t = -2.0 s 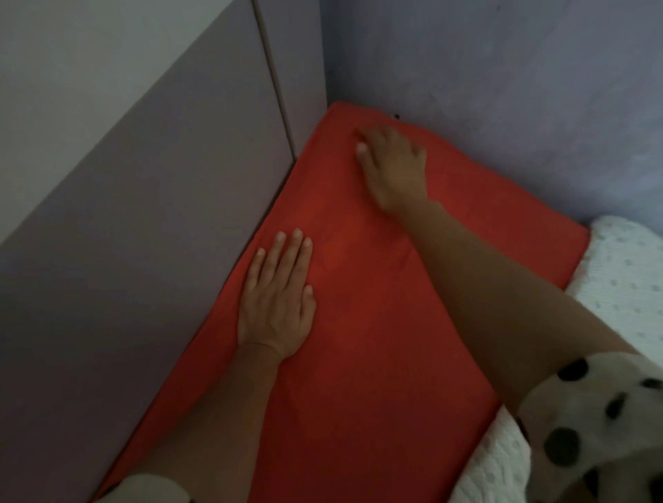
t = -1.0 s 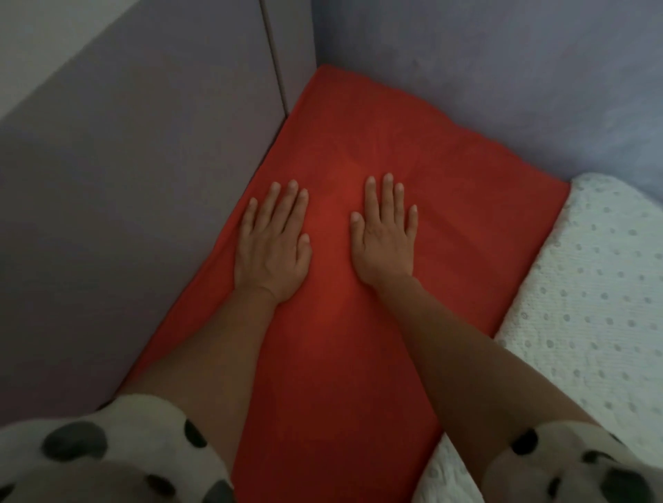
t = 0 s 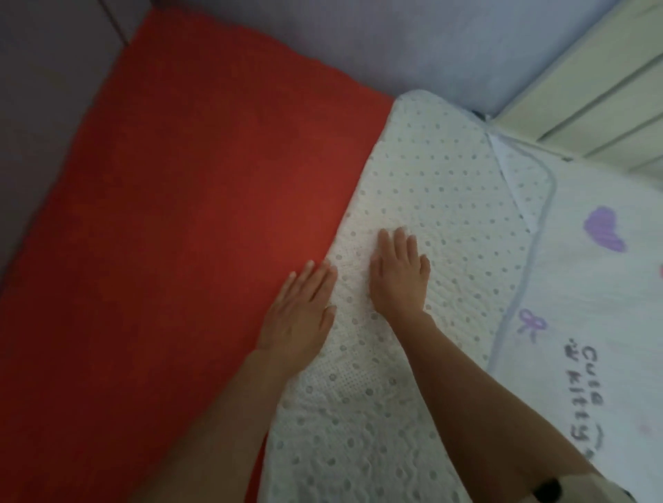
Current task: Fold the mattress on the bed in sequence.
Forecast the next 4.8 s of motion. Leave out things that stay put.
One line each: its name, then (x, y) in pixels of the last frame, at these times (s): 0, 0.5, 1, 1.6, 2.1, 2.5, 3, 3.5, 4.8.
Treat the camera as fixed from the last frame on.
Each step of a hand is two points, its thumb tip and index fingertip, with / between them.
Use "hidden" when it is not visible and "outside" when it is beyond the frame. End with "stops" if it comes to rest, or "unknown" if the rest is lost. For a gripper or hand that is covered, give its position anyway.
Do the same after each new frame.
white quilted kitty-print mattress pad: (539, 301) (539, 301) (539, 301) (539, 301) (554, 441) (544, 486) outside (465, 431) (301, 265)
left hand: (334, 304)/(334, 261) (340, 311)/(339, 274) (337, 313)/(339, 275) (334, 303)/(336, 267) (360, 449)/(367, 400) outside/(340, 455) outside/(268, 502) outside/(84, 494) outside/(2, 298)
right hand: (378, 254)/(387, 228) (378, 266)/(390, 236) (379, 264)/(390, 235) (376, 278)/(381, 251) (440, 448)/(501, 424) (410, 468)/(427, 431) (259, 452)/(274, 379) (201, 415)/(193, 333) (75, 265)/(83, 200)

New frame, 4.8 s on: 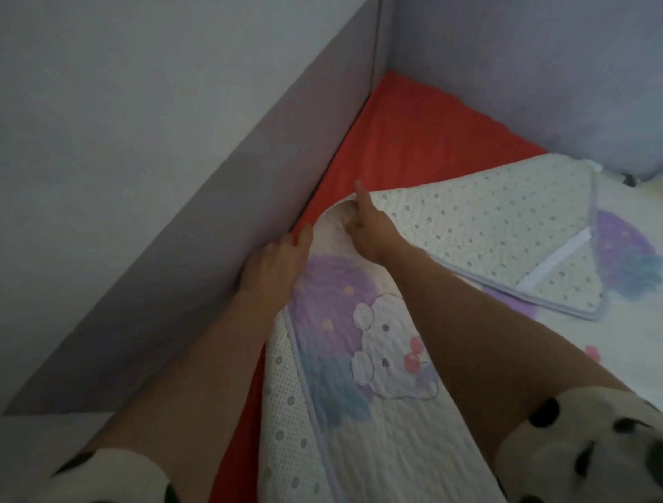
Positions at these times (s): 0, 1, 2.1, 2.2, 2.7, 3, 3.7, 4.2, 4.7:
white quilted kitty-print mattress pad: (477, 259) (439, 332) (420, 289) (420, 294) (417, 272) (418, 271) (419, 261) (440, 252) (428, 247)
left hand: (286, 253)/(299, 232) (342, 241)/(346, 202) (354, 205)/(351, 177) (355, 205)/(351, 177) (354, 206)/(350, 177) (354, 204)/(349, 177) (383, 154)/(373, 132) (374, 170)/(366, 138) (372, 170)/(364, 139)
right hand: (348, 219)/(359, 180) (416, 228)/(402, 222) (385, 172)/(377, 159) (396, 172)/(394, 165) (378, 147)/(384, 103) (383, 140)/(395, 99) (380, 146)/(389, 108) (412, 100)/(421, 81) (405, 117)/(400, 86)

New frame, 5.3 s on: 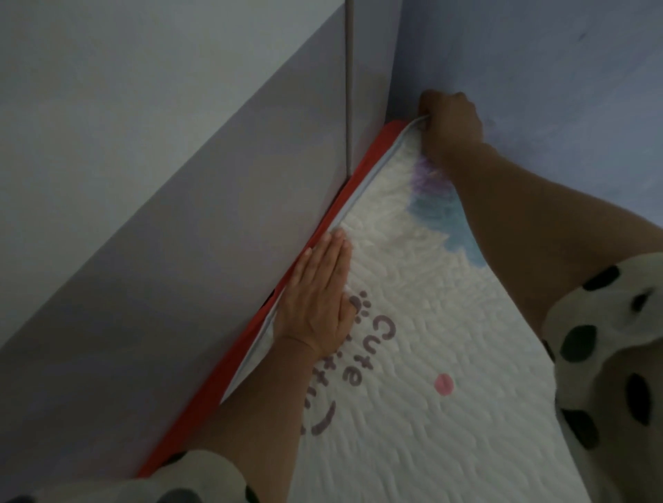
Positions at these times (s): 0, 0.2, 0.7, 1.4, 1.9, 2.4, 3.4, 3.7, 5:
white quilted kitty-print mattress pad: (435, 342) (435, 335) outside stops
left hand: (346, 297)/(342, 240) (345, 297)/(342, 241) (341, 295)/(339, 240) (336, 332)/(334, 276) (308, 348)/(313, 295) (315, 354)/(317, 297) outside/(246, 446) outside/(216, 497) outside
right hand: (436, 118)/(428, 109) (418, 91)/(411, 86) (423, 149)/(434, 118) (400, 246)/(417, 211) (399, 276)/(415, 242) (364, 478)/(391, 434) (357, 473)/(389, 432) (358, 473)/(389, 430) outside

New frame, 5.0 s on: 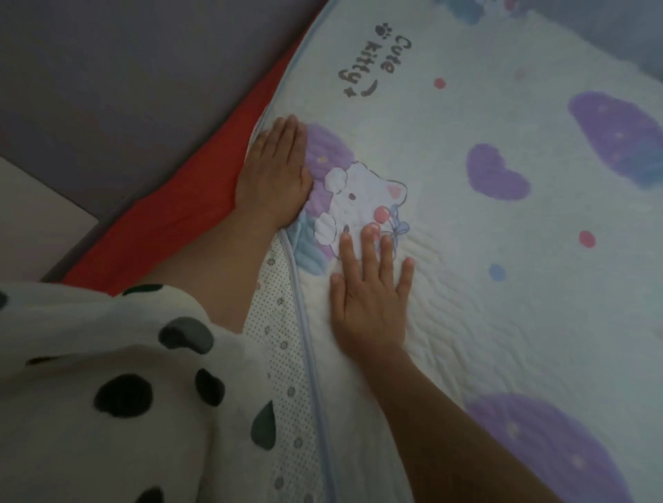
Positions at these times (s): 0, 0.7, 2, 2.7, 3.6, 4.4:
white quilted kitty-print mattress pad: (487, 280) (487, 280) (487, 280) (487, 280) (487, 280) (586, 471)
left hand: (299, 166)/(292, 130) (173, 341)/(182, 282) outside outside outside outside
right hand: (340, 275)/(352, 235) (347, 273)/(356, 234) outside outside outside outside

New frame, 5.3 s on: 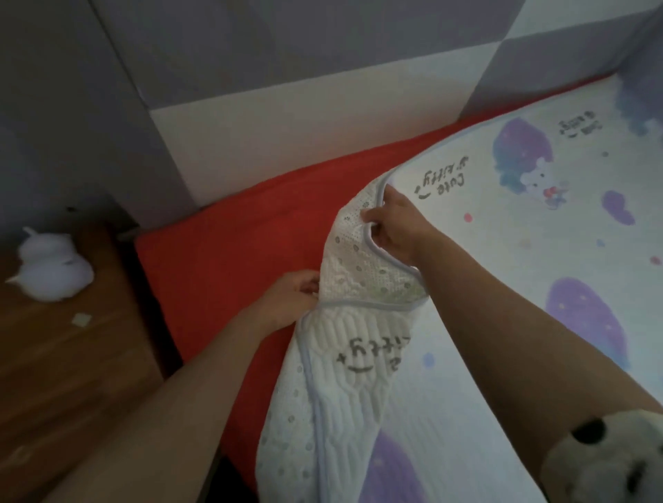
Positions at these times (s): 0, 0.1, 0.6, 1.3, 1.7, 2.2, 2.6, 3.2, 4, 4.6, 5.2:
white quilted kitty-print mattress pad: (508, 280) (488, 262) (390, 311) (333, 307) (303, 314) (310, 305) (317, 311) (309, 306) (350, 298) (359, 277) (375, 311)
left hand: (327, 305)/(340, 284) (307, 303)/(322, 280) (181, 255)/(192, 253) (223, 257)/(224, 256) (151, 251)/(154, 231) (145, 237)/(147, 234) (155, 246)/(150, 238) (139, 241)/(126, 231) (214, 214)/(221, 205) (254, 187)/(262, 192) (280, 238)/(287, 208)
right hand: (367, 218)/(367, 201) (354, 212)/(359, 196) (318, 199)/(334, 177) (289, 225)/(256, 176) (261, 222)/(239, 189) (267, 207)/(254, 187) (269, 204)/(263, 183) (279, 200)/(279, 182) (315, 190)/(309, 173) (331, 160)/(328, 154) (317, 189)/(337, 167)

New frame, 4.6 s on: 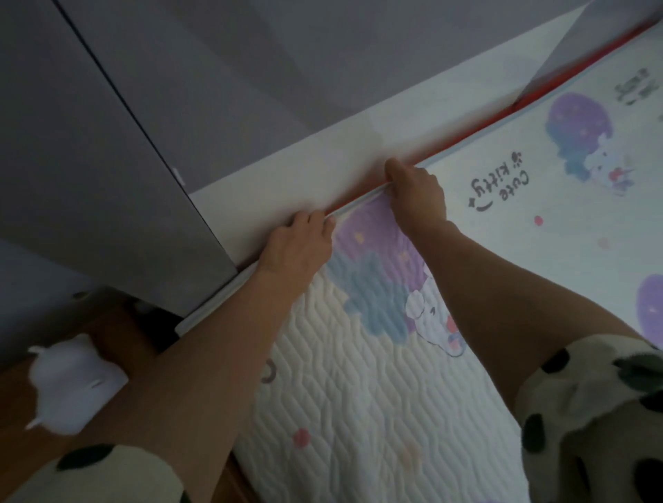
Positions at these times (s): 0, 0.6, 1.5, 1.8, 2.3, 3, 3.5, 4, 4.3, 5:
white quilted kitty-print mattress pad: (456, 332) (468, 361) (530, 430) (530, 430) (511, 387) (567, 406) stops
left hand: (316, 240)/(319, 238) (347, 291)/(345, 250) (278, 444)/(331, 389) (267, 423)/(260, 349) (245, 331)/(242, 324) (400, 450)/(391, 393) outside/(474, 494) outside outside unknown
right hand: (400, 188)/(393, 179) (379, 222)/(397, 188) outside/(290, 494) outside/(313, 492) outside/(306, 484) outside/(418, 495) outside outside unknown

